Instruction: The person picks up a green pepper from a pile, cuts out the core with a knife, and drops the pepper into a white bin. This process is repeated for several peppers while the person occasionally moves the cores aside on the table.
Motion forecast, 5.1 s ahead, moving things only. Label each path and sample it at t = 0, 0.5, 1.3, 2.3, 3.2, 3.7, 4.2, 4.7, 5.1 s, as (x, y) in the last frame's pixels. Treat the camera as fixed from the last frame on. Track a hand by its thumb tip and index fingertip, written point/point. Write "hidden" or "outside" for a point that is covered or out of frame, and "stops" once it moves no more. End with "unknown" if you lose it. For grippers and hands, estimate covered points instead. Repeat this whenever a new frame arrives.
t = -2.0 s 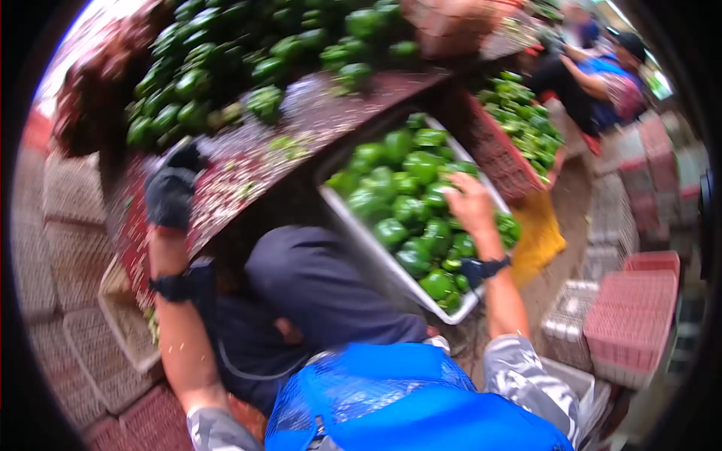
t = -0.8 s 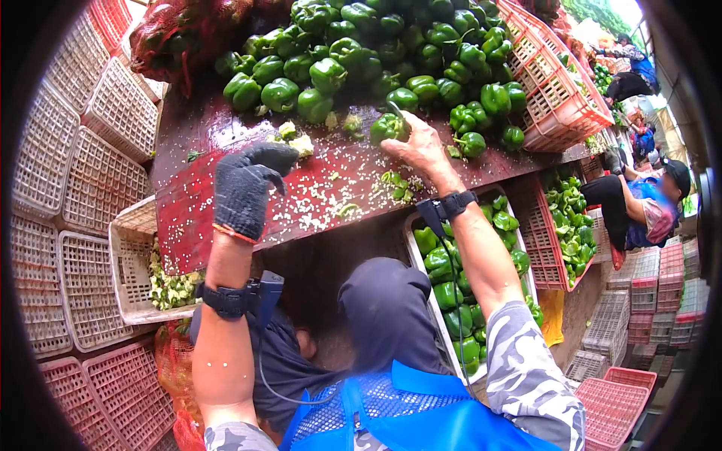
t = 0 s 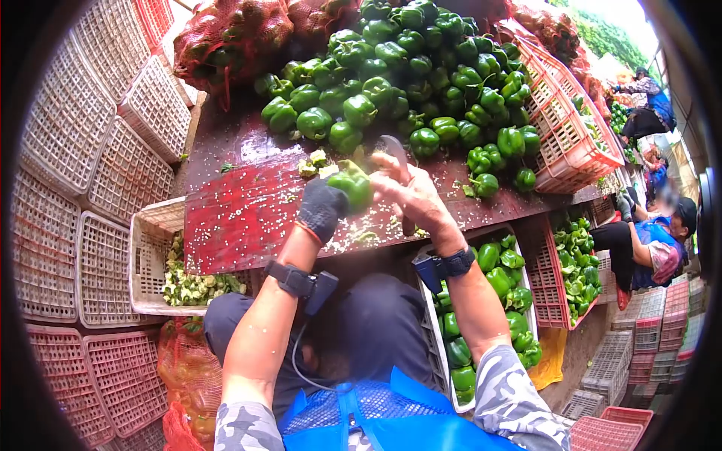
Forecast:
small curved knife: (399, 163) (369, 186) hidden (371, 205) (391, 185) (395, 188) (408, 182) (404, 184) hidden
green bell pepper: (351, 188) (344, 194) (342, 191) (324, 169) (356, 198) (360, 208) (354, 202) (319, 195) (343, 211)
left hand: (349, 212)/(348, 186) (349, 193)/(353, 192) (349, 201)/(349, 192) (328, 185)/(330, 172) (373, 210)/(368, 191) (369, 219)/(373, 206) (350, 199)/(351, 192) (329, 190)/(331, 186) (349, 215)/(349, 210)
right hand: (373, 191)/(371, 167) (375, 200)/(370, 229) (340, 220)/(354, 233) (363, 235)/(372, 238) (360, 221)/(361, 183) (370, 219)/(363, 196) (381, 199)/(373, 183) (380, 207)/(378, 187) (368, 206)/(366, 177)

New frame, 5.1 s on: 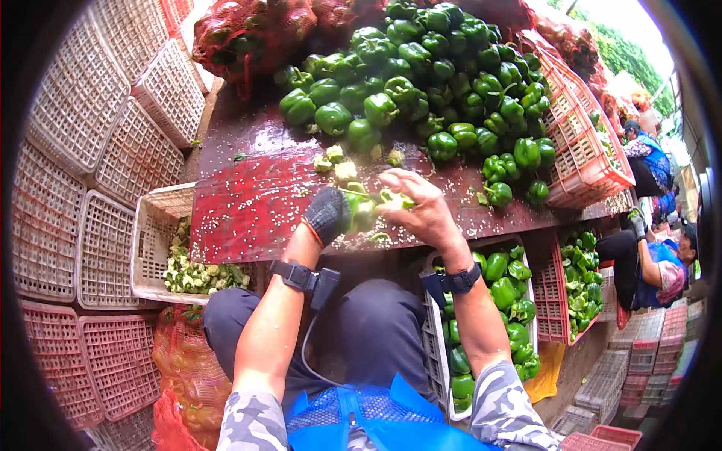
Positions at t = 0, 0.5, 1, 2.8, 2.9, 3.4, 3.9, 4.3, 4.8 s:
small curved knife: hidden hidden hidden (421, 150) (430, 148) (401, 180) (408, 195) (415, 209) (541, 353)
green bell pepper: (360, 210) (357, 207) (358, 202) (346, 205) (344, 203) (351, 207) (361, 205) (382, 217) (524, 349)
pale pepper core: hidden hidden hidden (400, 157) (422, 158) stops
left hand: (364, 214)/(365, 209) (362, 216)/(359, 213) (359, 223)/(356, 219) (350, 201)/(355, 199) (334, 198)/(344, 194) (329, 195)/(344, 187) (349, 203)/(360, 194) (368, 206)/(375, 184) (352, 205)/(367, 184)
right hand: (385, 207)/(385, 177) (369, 219)/(362, 192) (369, 222)/(361, 201) (400, 171)/(402, 155) (417, 166)/(419, 153) (383, 209)/(395, 198) (364, 214)/(380, 192) (389, 239)/(384, 213) (517, 358)/(531, 341)

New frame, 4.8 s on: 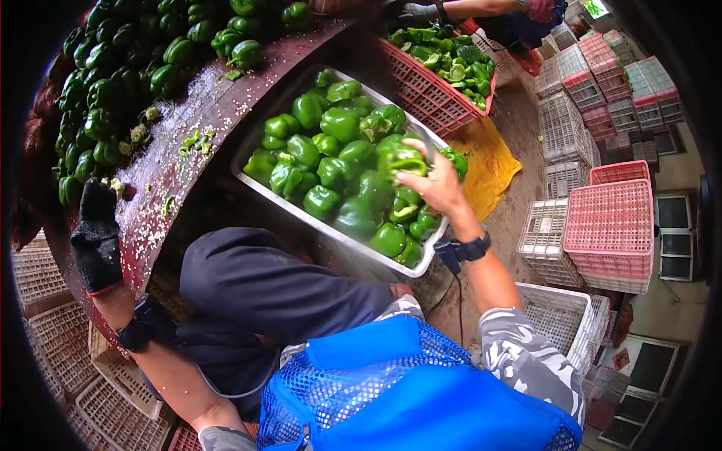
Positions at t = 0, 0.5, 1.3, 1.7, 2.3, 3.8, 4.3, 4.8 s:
small curved knife: (428, 148) hidden hidden (329, 111) outside (99, 181) (101, 194) (100, 171)
green bell pepper: (400, 159) (410, 213) (397, 218) hidden hidden hidden hidden hidden
large green bell pepper with long stem: outside outside outside outside outside (103, 205) (112, 201) (113, 203)
left hand: (104, 225)/(107, 194) (111, 240)/(113, 212) (105, 246)/(105, 220) (107, 248)/(107, 222) (107, 243)/(108, 220) (106, 206)/(102, 207) (106, 204)/(106, 191) (116, 206)/(112, 198)
right hand: (400, 175)/(403, 144) (403, 227)/(402, 202) (388, 227)/(392, 210) (318, 130)/(322, 104) (232, 5)/outside (94, 220)/(100, 188) (103, 201)/(142, 226) (96, 189)/(107, 168)

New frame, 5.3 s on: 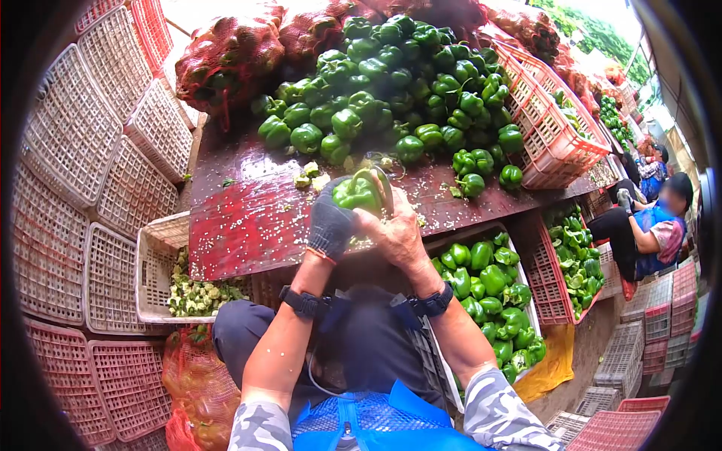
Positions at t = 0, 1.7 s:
large green bell pepper with long stem: (359, 196) (338, 209)
left hand: (355, 204)/(354, 181) (335, 226)/(342, 208)
right hand: (360, 211)/(374, 176) (337, 224)/(327, 182)

